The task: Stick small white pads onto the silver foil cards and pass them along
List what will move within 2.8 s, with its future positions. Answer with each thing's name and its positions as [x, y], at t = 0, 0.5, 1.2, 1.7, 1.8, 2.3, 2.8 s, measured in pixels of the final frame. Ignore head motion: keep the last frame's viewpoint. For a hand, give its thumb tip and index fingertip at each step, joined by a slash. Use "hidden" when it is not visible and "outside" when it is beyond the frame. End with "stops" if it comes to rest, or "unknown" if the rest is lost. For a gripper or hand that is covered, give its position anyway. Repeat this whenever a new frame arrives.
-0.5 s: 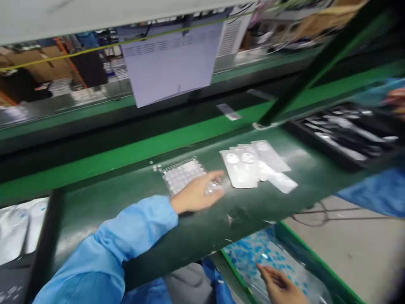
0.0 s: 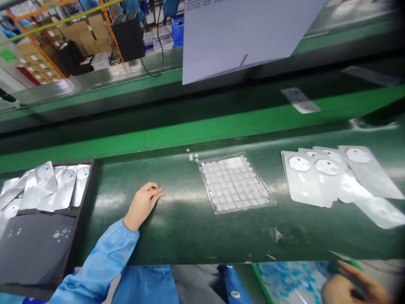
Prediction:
silver foil card: [64, 187] [64, 187] [55, 187] [159, 209] [159, 211] stops
left hand: [164, 194]/[166, 192] [161, 195]/[163, 194] [71, 182]/[68, 180] [164, 195]/[169, 191] [166, 196]/[170, 190] [166, 197]/[171, 191] [162, 195]/[170, 191]

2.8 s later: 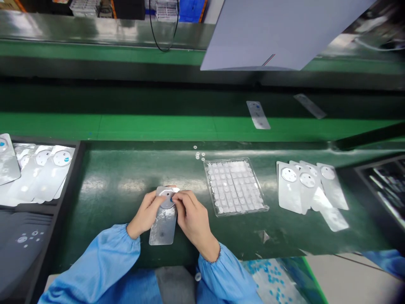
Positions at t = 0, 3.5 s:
silver foil card: [164, 216] [197, 197]
left hand: [168, 195]/[175, 190] [204, 185]/[193, 182]
right hand: [178, 199]/[173, 201] [278, 276]/[285, 284]

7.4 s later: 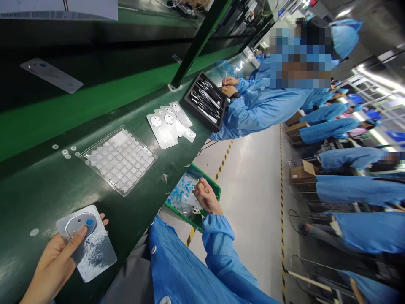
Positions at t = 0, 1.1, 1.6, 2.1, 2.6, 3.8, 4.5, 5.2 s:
silver foil card: [87, 243] [79, 260] [84, 258] [85, 257] [29, 267] [23, 261] [37, 267] [30, 272]
left hand: [90, 224]/[96, 216] [88, 230]/[92, 236] [82, 233]/[94, 236] [75, 232]/[93, 220] [10, 241]/[33, 222] [13, 242]/[5, 220] [60, 238]/[61, 229] [52, 240]/[43, 214]
right hand: [195, 193]/[201, 182] [92, 234]/[68, 238] [93, 228]/[75, 234] [122, 210]/[123, 211] [202, 191]/[200, 191] [83, 268]/[95, 269] [42, 246]/[63, 241] [48, 234]/[63, 235]

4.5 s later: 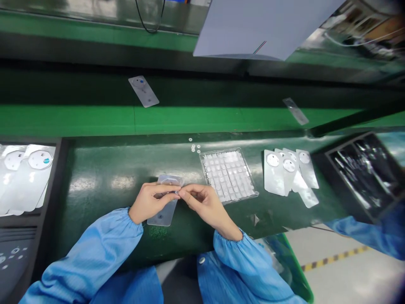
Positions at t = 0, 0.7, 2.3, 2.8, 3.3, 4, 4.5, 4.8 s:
silver foil card: [164, 201] [165, 201] [163, 163] [144, 96] stops
silver foil card: [144, 91] [144, 91] hidden [84, 87] [105, 95] [149, 194] [149, 198] [149, 198]
left hand: [179, 195]/[182, 189] [173, 192]/[175, 172] unknown
right hand: [178, 193]/[177, 198] [180, 187]/[178, 194] [173, 175]/[168, 179] [135, 181]/[134, 187] [156, 158]/[149, 154] [175, 174]/[167, 182] [161, 182]/[153, 178] [162, 180]/[156, 183]

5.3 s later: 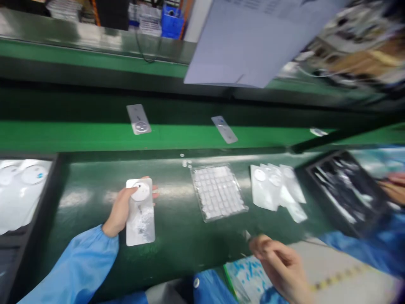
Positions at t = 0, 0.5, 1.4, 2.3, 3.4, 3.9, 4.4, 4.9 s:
left hand: [141, 187]/[148, 179] [142, 185]/[145, 176] [146, 190]/[151, 191] [153, 197]/[151, 189] [146, 196]/[136, 180] [147, 197]/[126, 171] [146, 193]/[134, 171] [147, 195]/[141, 176]
right hand: [262, 247]/[262, 255] [227, 192]/[219, 186] [153, 195]/[142, 192] [151, 190]/[152, 196] [145, 194]/[147, 199] [144, 194]/[149, 200] [149, 195]/[158, 198] [145, 196]/[147, 194]

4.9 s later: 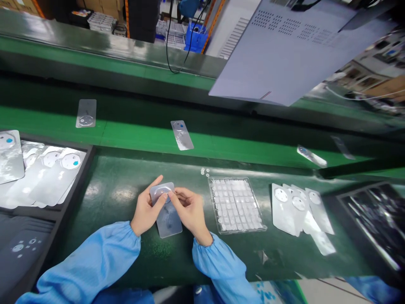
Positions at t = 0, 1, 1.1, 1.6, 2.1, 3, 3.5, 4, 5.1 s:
silver foil card: [166, 210] [166, 205] [166, 204] [167, 206] [166, 207] [179, 154] [184, 122] stops
silver foil card: [182, 135] [182, 135] [182, 135] [182, 135] [182, 135] [182, 135] [139, 118] [130, 123] [170, 212]
left hand: [169, 194]/[161, 176] [166, 192]/[163, 176] [167, 192]/[162, 176] [164, 191]/[160, 174] [163, 191]/[159, 174] [140, 146]/[130, 134] [148, 131]/[125, 109] [140, 120]/[134, 120] [173, 193]/[175, 189]
right hand: [166, 194]/[167, 193] [171, 193]/[166, 191] [170, 191]/[167, 191] [170, 191]/[167, 192] [168, 191]/[167, 194] [174, 166]/[171, 173] [144, 191]/[143, 199] [155, 175]/[151, 175] [175, 196]/[167, 191]

